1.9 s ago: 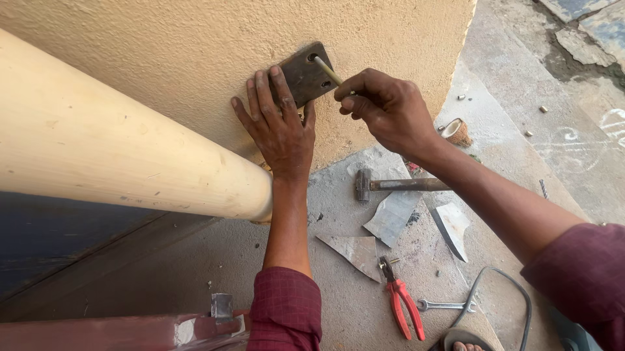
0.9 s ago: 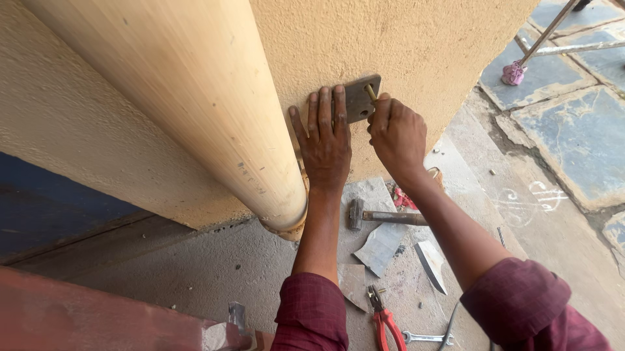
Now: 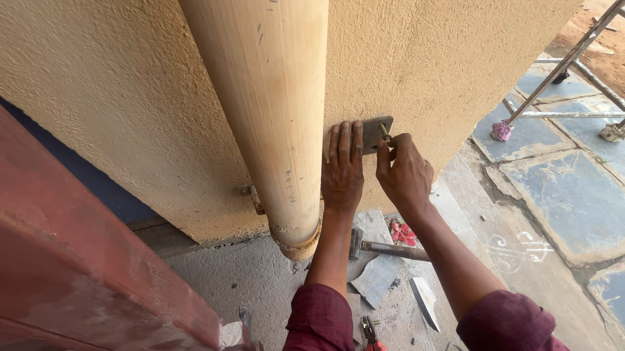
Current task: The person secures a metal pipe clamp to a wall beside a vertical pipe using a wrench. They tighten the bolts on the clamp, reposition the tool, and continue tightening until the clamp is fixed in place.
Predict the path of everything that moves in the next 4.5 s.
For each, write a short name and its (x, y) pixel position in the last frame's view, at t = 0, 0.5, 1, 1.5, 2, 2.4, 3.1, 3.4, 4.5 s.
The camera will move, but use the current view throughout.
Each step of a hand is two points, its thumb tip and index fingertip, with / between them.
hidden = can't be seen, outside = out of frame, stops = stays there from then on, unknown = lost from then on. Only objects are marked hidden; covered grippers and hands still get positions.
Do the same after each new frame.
left hand: (355, 150)/(357, 125) (353, 151)/(355, 125) (353, 153)/(356, 126) (354, 153)/(355, 126) (352, 154)/(354, 126) (350, 153)/(354, 126) (349, 152)/(352, 124) (349, 152)/(353, 123) (354, 137)/(358, 119)
right hand: (384, 140)/(395, 148) (380, 137)/(389, 150) (383, 134)/(392, 148) (383, 133)/(388, 148) (384, 131)/(388, 151) (382, 134)/(388, 146) (391, 124)/(390, 142) (382, 131)/(387, 146) (403, 118)/(388, 138)

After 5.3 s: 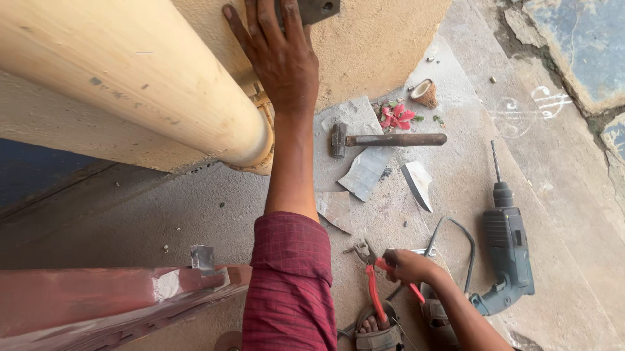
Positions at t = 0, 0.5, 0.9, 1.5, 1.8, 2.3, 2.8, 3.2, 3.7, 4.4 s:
brass hex bolt: (353, 250) (353, 250) (366, 206) (334, 32) (333, 27) (325, 24) (326, 17) stops
red-handled pliers: (380, 269) (389, 224) (381, 238) stops
left hand: (305, 15)/outside (301, 16)/(288, 4) (309, 20)/outside (303, 22)/outside (298, 23)/outside (297, 22)/outside (293, 23)/outside (294, 21)/outside stops
right hand: (392, 272)/(385, 265) (376, 247)/(372, 231) (362, 204)/(369, 202) (333, 52)/(345, 58) (338, 43)/(348, 53) (322, 38)/(337, 41) (335, 6)/(321, 37) (325, 12)/(330, 47) (322, 20)/(335, 34) (323, 17)/(334, 38)

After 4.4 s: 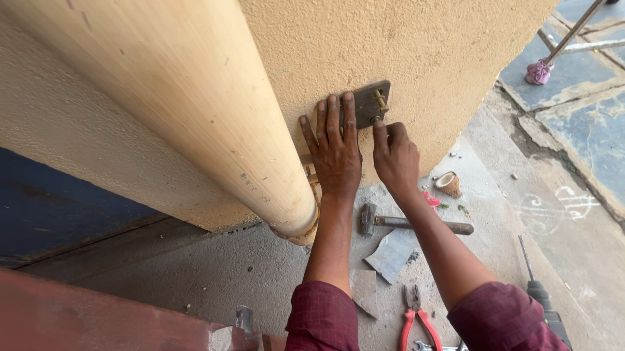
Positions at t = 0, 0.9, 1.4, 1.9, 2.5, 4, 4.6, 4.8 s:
brass hex bolt: (377, 120) (374, 125) (374, 125) (374, 125) (374, 125) (370, 140) (371, 141) (369, 129)
silver open-end wrench: (436, 348) (436, 348) outside outside (445, 236) (386, 139) (368, 161) (380, 152)
left hand: (354, 122)/(347, 96) (354, 124)/(342, 98) (357, 130)/(350, 107) (360, 143)/(314, 119) (361, 128)/(325, 137) (369, 146)/(366, 139) (343, 180)/(345, 178) (361, 153)/(359, 151)
right hand: (377, 120)/(383, 134) (461, 300)/(470, 303) outside outside (489, 219)/(451, 217) (388, 146)/(390, 150) (374, 166)/(364, 175) (387, 165)/(378, 173)

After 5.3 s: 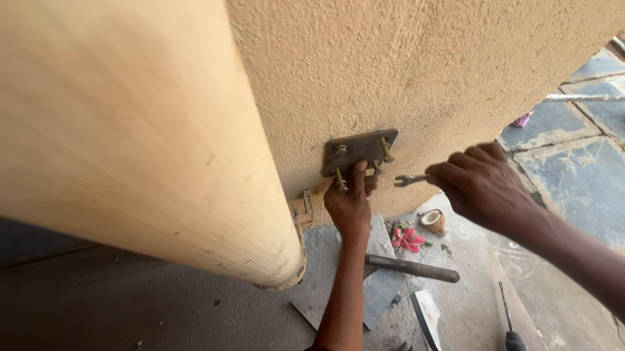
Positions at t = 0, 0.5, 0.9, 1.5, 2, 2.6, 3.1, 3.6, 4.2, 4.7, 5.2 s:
brass hex bolt: (376, 168) (379, 164) (378, 166) (377, 168) (377, 170) (364, 180) (366, 182) (386, 171) (385, 169) (382, 167) (380, 165)
silver open-end wrench: (422, 178) (401, 159) (400, 163) (397, 165) (394, 176) (365, 191) (362, 193) (421, 174) (403, 165) (396, 162) (400, 158)
left hand: (362, 160)/(368, 168) (373, 167)/(385, 172) (373, 172)/(381, 171) (373, 177)/(379, 171) (381, 204)/(374, 194) (364, 177)/(322, 181) (354, 168)/(330, 185) (355, 162)/(333, 178) (354, 160)/(330, 170) (355, 158)/(317, 151) (346, 153)/(323, 146)
right hand: (435, 180)/(430, 170) (420, 157)/(404, 152) (419, 161)/(403, 155) (412, 168)/(409, 159) (400, 171)/(402, 176) (372, 192)/(364, 204) (366, 201)/(350, 221) (430, 183)/(432, 169) (411, 167)/(424, 157) (406, 161)/(415, 158) (403, 148)/(428, 155)

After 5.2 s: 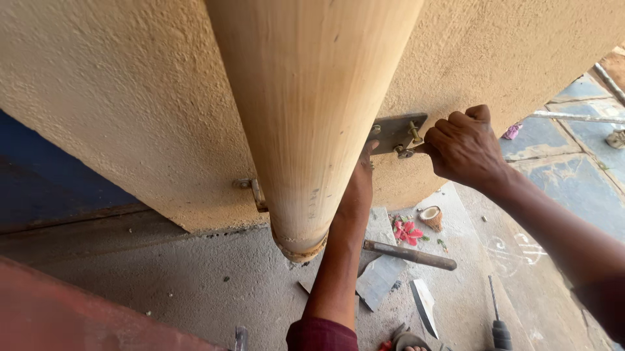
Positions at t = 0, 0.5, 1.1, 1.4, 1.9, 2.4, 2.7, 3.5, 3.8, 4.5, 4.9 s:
brass hex bolt: (415, 133) (415, 133) (408, 135) (409, 136) (412, 136) (412, 136) (411, 134) (409, 130) (413, 130) (404, 140) (407, 143)
silver open-end wrench: (416, 149) (474, 146) (420, 144) (436, 152) (459, 163) (415, 283) (468, 153) (416, 137) (428, 132) (398, 164) (385, 171)
left hand: (374, 137)/(354, 128) (373, 148)/(345, 136) (413, 153)/(420, 150) (410, 149)/(419, 142) (410, 139)/(422, 145) (413, 138)/(424, 139) (420, 134)/(425, 138) (403, 139)/(419, 135) (404, 140)/(422, 134) (391, 172)/(379, 148) (360, 193)/(357, 178)
right hand: (420, 140)/(442, 147) (491, 144)/(484, 134) (439, 138)/(442, 135) (432, 144)/(442, 139) (473, 162)/(470, 159) (421, 285)/(415, 279) (494, 152)/(479, 152) (441, 137)/(431, 131) (456, 128)/(447, 125) (387, 181)/(361, 181) (367, 180)/(358, 186)

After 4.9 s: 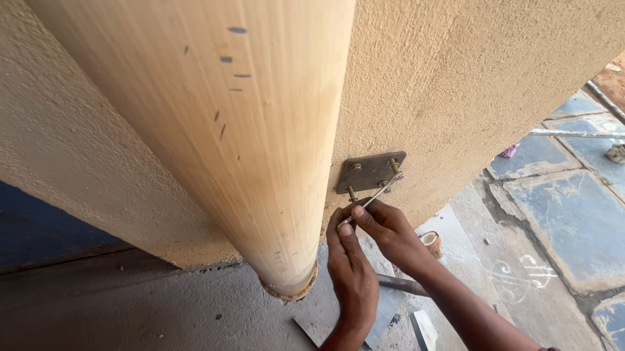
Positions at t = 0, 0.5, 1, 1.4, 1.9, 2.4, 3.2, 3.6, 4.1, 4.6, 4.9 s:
silver open-end wrench: (371, 200) (368, 200) (419, 149) (432, 145) (430, 145) (425, 145) (378, 184) (382, 185) (406, 177) (425, 170) (375, 196)
left hand: (345, 223)/(344, 207) (369, 202)/(373, 188) (388, 178)/(397, 175) (393, 173)/(399, 172) (397, 181)/(400, 173) (404, 178)/(403, 172) (396, 229)/(388, 203) (372, 196)/(357, 169) (380, 183)/(378, 174) (400, 174)/(396, 170) (400, 176)/(393, 171)
right hand: (354, 209)/(347, 214) (375, 197)/(351, 190) (423, 139)/(415, 113) (439, 133)/(442, 110) (439, 133)/(443, 112) (433, 136)/(435, 116) (353, 223)/(336, 225) (379, 181)/(354, 197) (372, 181)/(364, 169) (457, 162)/(450, 162) (366, 239)/(373, 223)

